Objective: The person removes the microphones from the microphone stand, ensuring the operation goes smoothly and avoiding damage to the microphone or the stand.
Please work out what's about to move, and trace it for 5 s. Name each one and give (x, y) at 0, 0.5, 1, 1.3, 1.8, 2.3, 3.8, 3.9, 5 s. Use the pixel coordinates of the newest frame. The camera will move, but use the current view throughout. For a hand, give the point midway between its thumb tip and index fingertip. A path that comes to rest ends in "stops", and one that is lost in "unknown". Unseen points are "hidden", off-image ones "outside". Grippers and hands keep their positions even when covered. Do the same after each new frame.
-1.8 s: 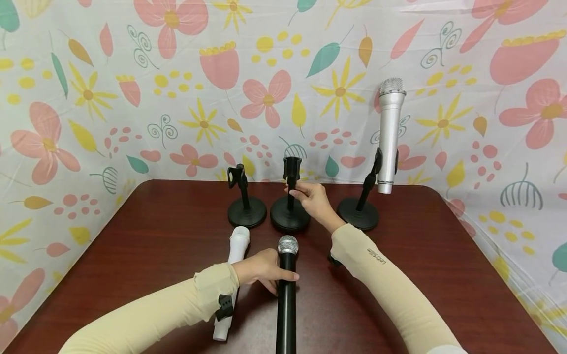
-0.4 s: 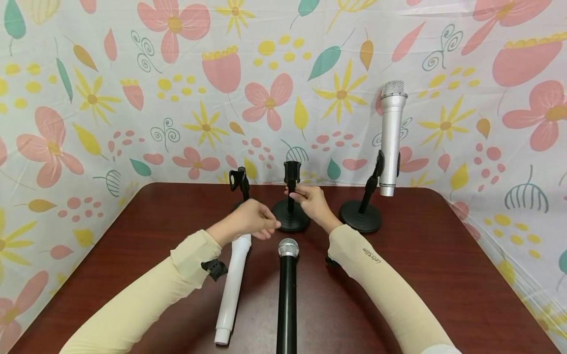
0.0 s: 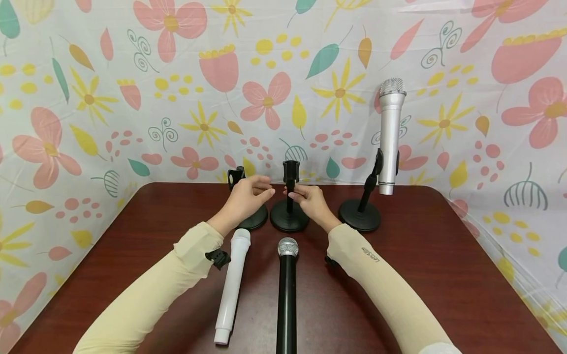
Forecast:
left hand: (283, 186) (295, 162) (301, 162) (300, 164) (300, 173) (299, 175) (288, 175) (288, 175) (294, 199)
right hand: (296, 191) (296, 191) (296, 192) (297, 193) (297, 194) (296, 194) (312, 198) (313, 199) (380, 202)

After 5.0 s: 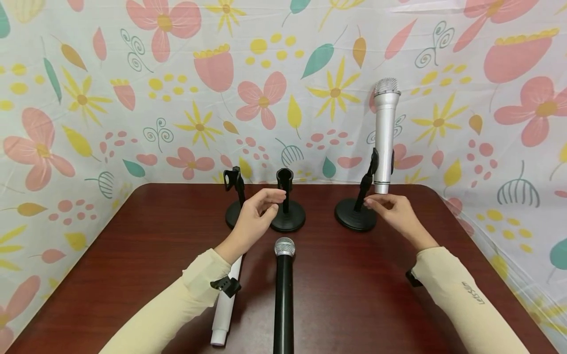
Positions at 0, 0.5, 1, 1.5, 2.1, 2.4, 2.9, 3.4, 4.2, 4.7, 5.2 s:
silver microphone: (384, 136) (384, 136) (384, 136) (383, 137) (370, 132) (365, 134) (358, 138) (342, 141) (331, 144) stops
black microphone stand: (361, 195) (361, 195) (361, 195) (360, 195) (350, 195) (346, 198) (343, 200) (333, 205) (329, 211) (333, 208) (337, 204)
left hand: (290, 199) (295, 208) (294, 211) (295, 211) (298, 210) (302, 203) (321, 185) (332, 154) (341, 142) stops
right hand: (375, 201) (378, 194) (367, 195) (365, 197) (356, 197) (351, 200) (346, 204) (338, 208) (333, 210) (341, 202) (346, 196)

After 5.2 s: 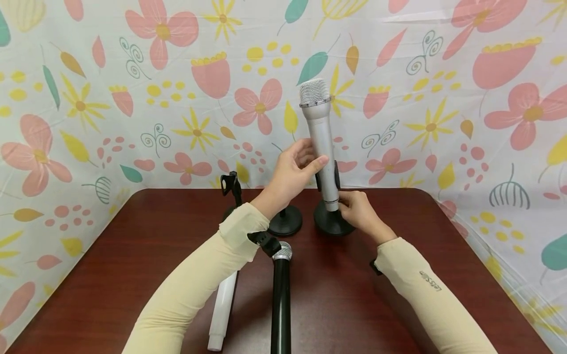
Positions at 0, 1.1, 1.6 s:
silver microphone: (323, 147) (308, 157) (300, 153)
black microphone stand: (332, 206) (342, 188) (341, 187)
left hand: (335, 148) (322, 156) (314, 153)
right hand: (342, 199) (351, 190) (351, 189)

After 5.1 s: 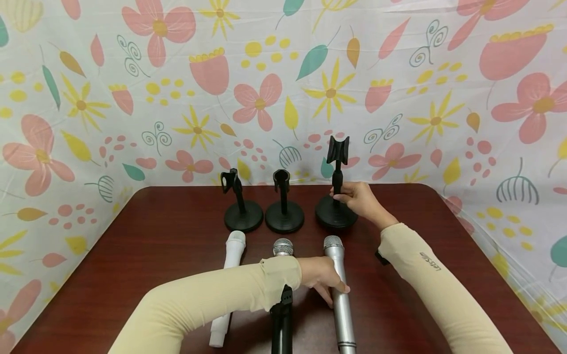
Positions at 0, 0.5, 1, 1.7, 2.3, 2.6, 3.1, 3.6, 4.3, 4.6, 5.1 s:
left hand: (353, 289) (352, 290) (352, 289) (349, 279) (342, 243) (338, 200) (331, 154) (340, 144) (347, 151) stops

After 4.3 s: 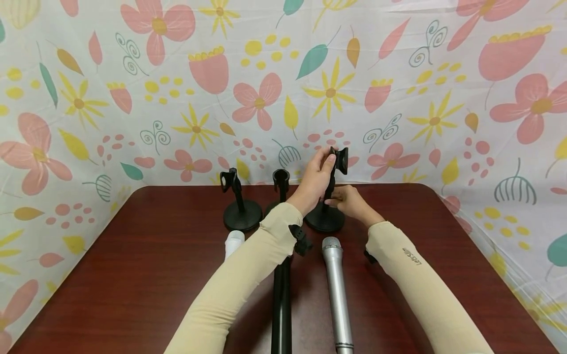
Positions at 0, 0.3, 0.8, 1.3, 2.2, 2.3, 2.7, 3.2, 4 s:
left hand: (347, 151) (348, 151) (348, 151) (347, 152) (344, 161) (344, 163) (344, 171) stops

